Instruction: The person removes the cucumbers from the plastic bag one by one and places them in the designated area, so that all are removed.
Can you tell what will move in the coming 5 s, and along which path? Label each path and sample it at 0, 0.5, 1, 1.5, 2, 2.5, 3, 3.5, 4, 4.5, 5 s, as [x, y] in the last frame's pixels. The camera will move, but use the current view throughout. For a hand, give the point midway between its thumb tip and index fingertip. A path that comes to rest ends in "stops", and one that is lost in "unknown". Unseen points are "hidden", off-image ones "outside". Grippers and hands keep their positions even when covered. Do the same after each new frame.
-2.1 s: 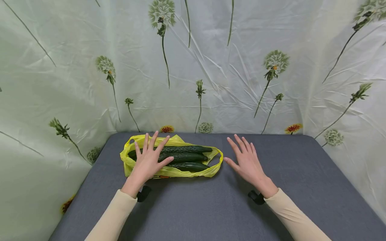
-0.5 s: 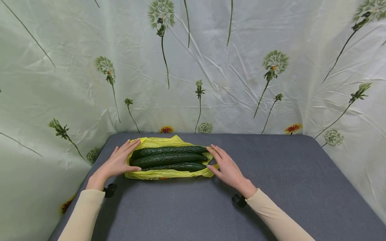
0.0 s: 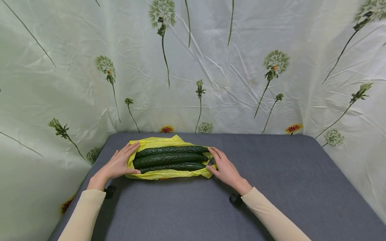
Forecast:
right hand: [206, 158] [206, 157] [205, 160] [201, 158] [190, 158] [179, 158] [171, 159] [168, 158] stops

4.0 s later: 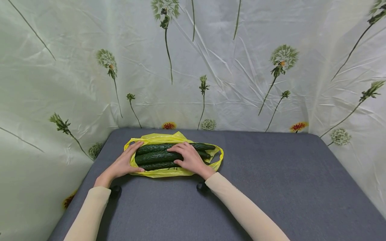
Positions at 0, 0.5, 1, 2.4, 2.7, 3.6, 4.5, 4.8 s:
short dark green cucumber: [174, 155] [174, 156] [174, 155] [191, 146] [198, 144] [215, 139] [230, 139] [235, 139]
right hand: [168, 156] [167, 156] [168, 155] [188, 145] [194, 143] [212, 140] [228, 140] [233, 139]

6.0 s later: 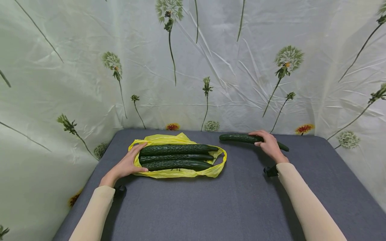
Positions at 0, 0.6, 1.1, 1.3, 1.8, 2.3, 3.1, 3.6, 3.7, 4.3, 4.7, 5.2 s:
right hand: [252, 139] [254, 137] [253, 136] [254, 135] [252, 136] [251, 136] [239, 137] [225, 137] [222, 137] [211, 139] [201, 142] [193, 145]

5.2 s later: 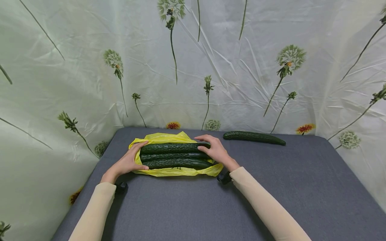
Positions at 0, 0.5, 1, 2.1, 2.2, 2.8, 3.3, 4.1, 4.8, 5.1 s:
long dark green cucumber: [178, 147] [178, 147] [178, 148] [178, 147] [178, 147] [180, 147] [187, 146] [197, 144] [208, 143] [214, 142]
right hand: [194, 144] [183, 146] [176, 147] [175, 148] [175, 148] [175, 147] [184, 145] [194, 144] [206, 144] [213, 144]

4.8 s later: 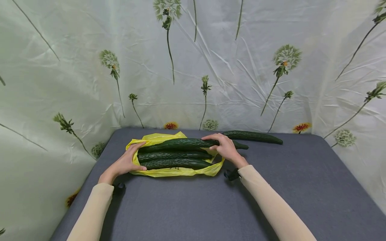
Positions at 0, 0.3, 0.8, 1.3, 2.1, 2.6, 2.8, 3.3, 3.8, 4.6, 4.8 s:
long dark green cucumber: [206, 143] [212, 142] [221, 141] [231, 141] [243, 142] [249, 143] [251, 143] [259, 143] stops
right hand: [204, 144] [211, 143] [220, 143] [229, 142] [241, 143] [247, 144] [249, 144] [256, 144] [259, 143] [262, 143] [262, 142]

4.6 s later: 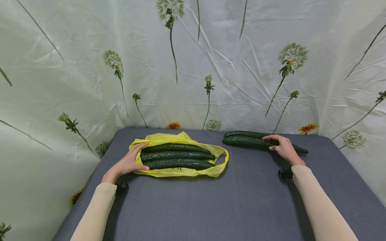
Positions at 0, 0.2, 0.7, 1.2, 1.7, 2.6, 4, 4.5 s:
right hand: [266, 144] [267, 143] [267, 142] [265, 147] [267, 144] [262, 143] [236, 145] [227, 147]

